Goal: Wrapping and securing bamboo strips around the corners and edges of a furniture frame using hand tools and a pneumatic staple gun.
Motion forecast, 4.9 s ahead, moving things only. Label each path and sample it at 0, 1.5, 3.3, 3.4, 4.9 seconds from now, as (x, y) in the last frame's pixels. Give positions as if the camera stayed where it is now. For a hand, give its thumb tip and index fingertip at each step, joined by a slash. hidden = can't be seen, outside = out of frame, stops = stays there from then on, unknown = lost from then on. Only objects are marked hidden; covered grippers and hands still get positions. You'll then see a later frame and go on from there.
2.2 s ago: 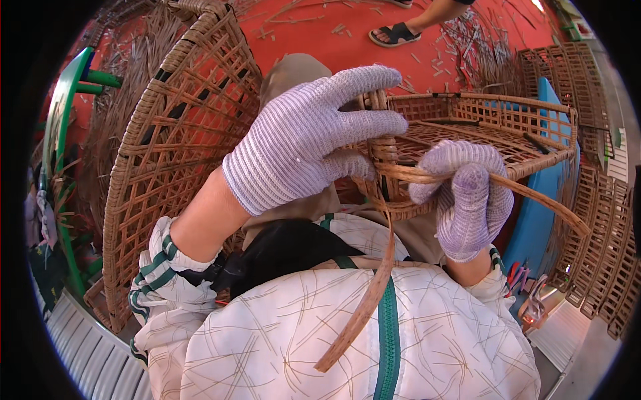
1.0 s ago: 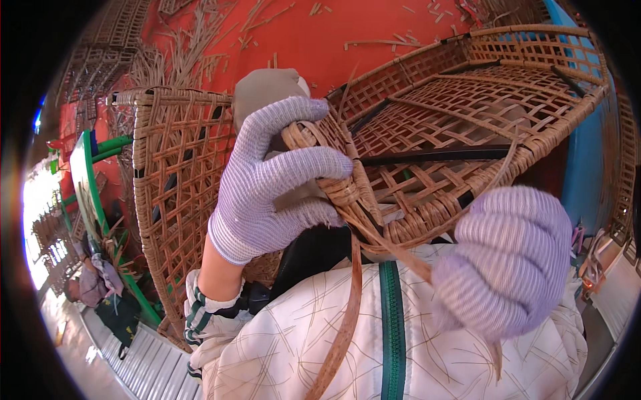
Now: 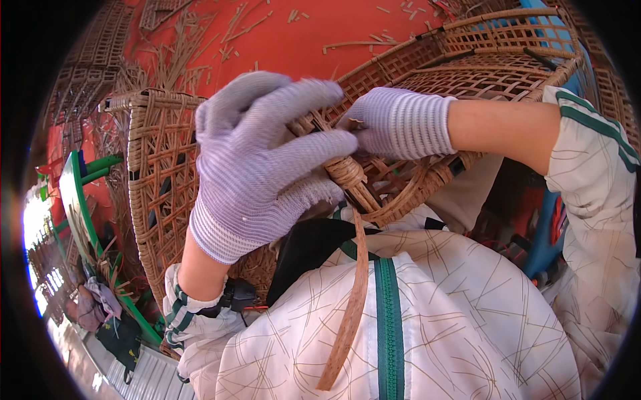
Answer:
woven bamboo basket frame: (466, 90) (376, 153) (459, 118) (459, 118) (494, 75)
flat bamboo binding strip: (346, 130) (393, 213) (419, 209) (419, 209) (412, 185)
left hand: (333, 181)/(326, 138) (322, 181)/(351, 137) (342, 184)/(323, 162) (341, 184)/(322, 163) (340, 161)/(331, 144)
right hand: (344, 141)/(354, 139) (355, 176)/(347, 144) (342, 188)/(322, 120) (343, 188)/(322, 121) (346, 172)/(334, 140)

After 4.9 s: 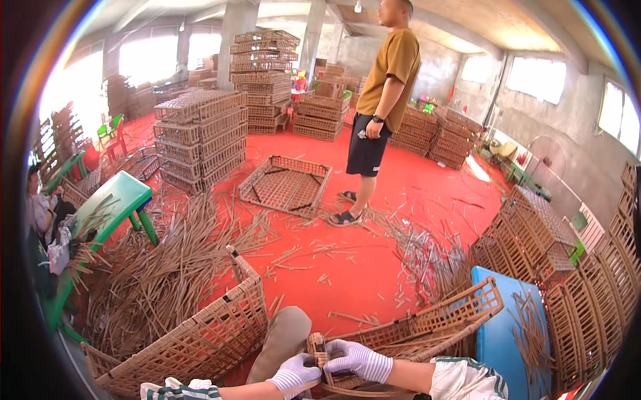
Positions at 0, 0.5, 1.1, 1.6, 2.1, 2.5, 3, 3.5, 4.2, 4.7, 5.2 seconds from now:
woven bamboo basket frame: (416, 338) (416, 332) (413, 334) (413, 337) (401, 337) (400, 340) (396, 340) (402, 337) (410, 340) (408, 343) (383, 343)
flat bamboo binding strip: (356, 391) (358, 389) (359, 389) (361, 393) (361, 395) (360, 396) (361, 394) (363, 391) (366, 394) (369, 394) (300, 382)
left hand: (320, 368)/(317, 361) (324, 365)/(322, 359) (324, 370)/(316, 359) (322, 374)/(316, 365) (318, 376)/(318, 364) (320, 375)/(318, 362) (324, 377)/(322, 369) (328, 374)/(323, 366) (327, 371)/(323, 364) (328, 376)/(318, 373) (283, 333)/(288, 345)

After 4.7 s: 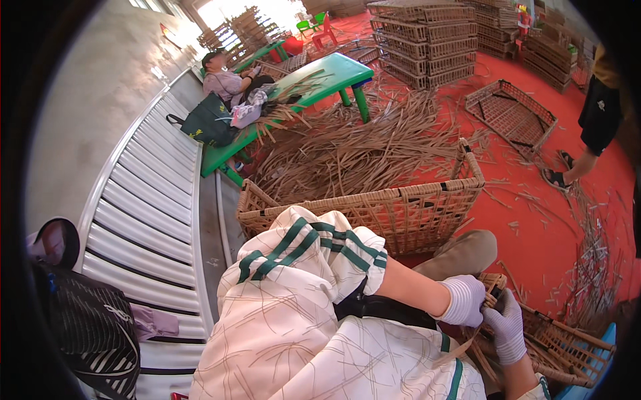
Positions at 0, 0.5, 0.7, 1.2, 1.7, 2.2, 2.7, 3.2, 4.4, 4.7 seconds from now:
woven bamboo basket frame: (549, 342) (536, 324) (534, 329) (535, 330) (528, 336) (529, 333) (538, 331) (530, 328) (527, 320) (529, 329)
flat bamboo binding strip: (483, 362) (451, 307) (461, 312) (488, 297) (495, 279) (494, 283) (500, 346) (505, 335) (549, 319) (552, 337)
left hand: (473, 319)/(467, 310) (482, 251)/(476, 265) (458, 300)/(479, 294) (487, 294)/(484, 299) (492, 271)/(488, 282) (495, 274)/(491, 284) (503, 333)/(497, 330) (480, 305)/(502, 286) (512, 311)/(522, 302) (510, 326)/(517, 325)
right hand: (486, 310)/(489, 288) (483, 307)/(486, 291) (483, 308)/(486, 290) (485, 322)/(499, 301) (482, 328)/(487, 338) (481, 330)/(487, 333) (474, 322)/(489, 314) (494, 322)/(499, 319) (543, 304)/(546, 297) (553, 331)/(562, 329)

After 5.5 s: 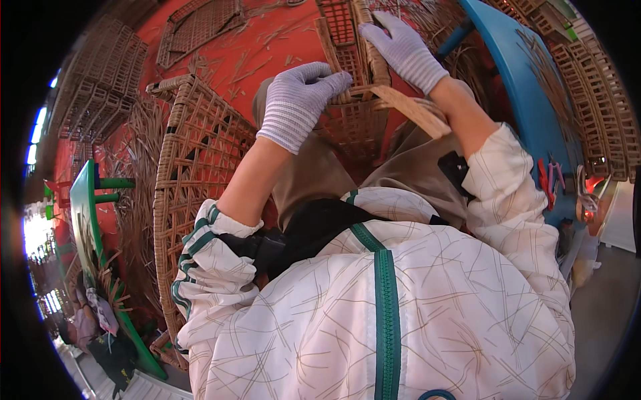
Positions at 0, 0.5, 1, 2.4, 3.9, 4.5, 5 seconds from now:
woven bamboo basket frame: (356, 80) (407, 62) (410, 74) (395, 58) (391, 56) stops
flat bamboo binding strip: (411, 108) (484, 109) (469, 97) (447, 88) (426, 22) (444, 28) (406, 40)
left hand: (353, 77)/(344, 84) (425, 63)/(408, 71) (427, 58)/(408, 59) (394, 83)/(397, 67) (397, 89)/(403, 73) (406, 91)/(398, 76) (406, 91)/(395, 76)
right hand: (362, 29)/(376, 15) (532, 54)/(523, 36) (464, 125)/(468, 115) (427, 102)/(423, 99) (422, 30)/(410, 36) (438, 35)/(432, 39) (398, 23)/(399, 22)

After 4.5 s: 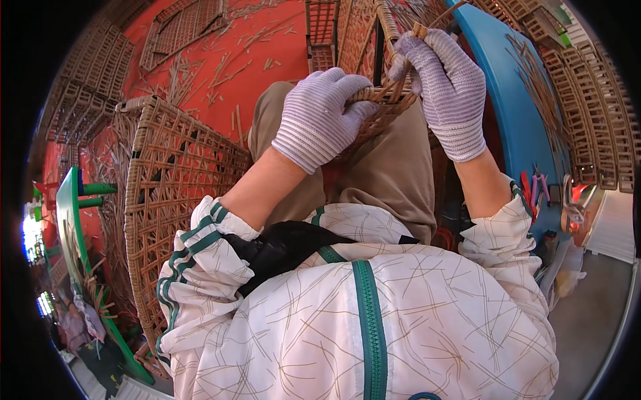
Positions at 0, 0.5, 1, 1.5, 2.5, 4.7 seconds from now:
woven bamboo basket frame: (361, 65) (358, 63) (358, 88) (363, 95) (359, 89) (372, 73)
flat bamboo binding strip: (416, 35) (374, 48) (356, 57) (359, 68) (357, 65) (379, 59)
left hand: (372, 106)/(363, 90) (372, 107)/(360, 90) (339, 72)/(352, 67) (340, 68)/(349, 64) (328, 60)/(334, 63) (374, 97)/(368, 77)
right hand: (407, 44)/(401, 48) (365, 29)/(368, 28) (350, 38)/(358, 37) (350, 38)/(358, 45) (351, 35)/(361, 41) (410, 112)/(436, 89)

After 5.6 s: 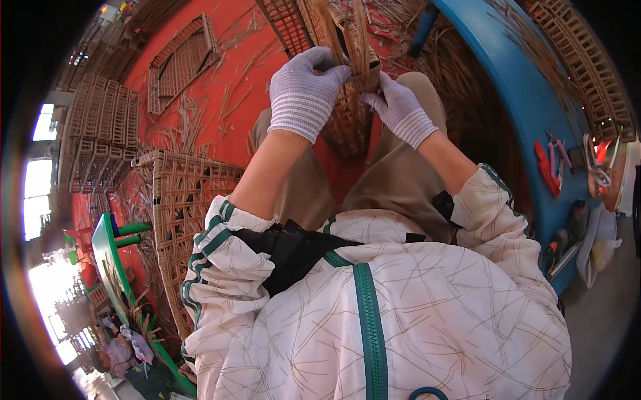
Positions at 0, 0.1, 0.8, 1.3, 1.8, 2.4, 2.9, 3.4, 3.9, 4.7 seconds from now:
woven bamboo basket frame: (339, 65) (341, 61) (334, 65) (331, 58) (328, 56) (318, 46) (320, 43) (324, 40) (317, 50) (342, 56)
flat bamboo binding strip: (351, 55) (356, 51) (347, 47) (346, 48) (348, 57) (354, 83) (335, 79) (330, 68) (376, 46) (381, 29)
gray pneumatic staple gun: (567, 238) (567, 238) (567, 238) (567, 238) (567, 238) (567, 238) (567, 238) (577, 227) (588, 225) (465, 163)
left hand: (346, 69)/(335, 66) (350, 68)/(337, 65) (348, 57)/(337, 62) (343, 51)/(338, 57) (340, 50)/(334, 60) (333, 52)/(331, 64) (317, 56)/(319, 63) (314, 64)/(314, 68) (324, 59)/(327, 64) (354, 36)/(343, 42)
right hand: (365, 96)/(368, 73) (373, 96)/(378, 71) (379, 117)/(380, 99) (363, 99)/(357, 76) (362, 91)/(353, 82) (360, 97)/(354, 86) (426, 118)/(425, 100) (563, 212)/(580, 214) (596, 230)/(596, 228) (445, 200)/(451, 185)

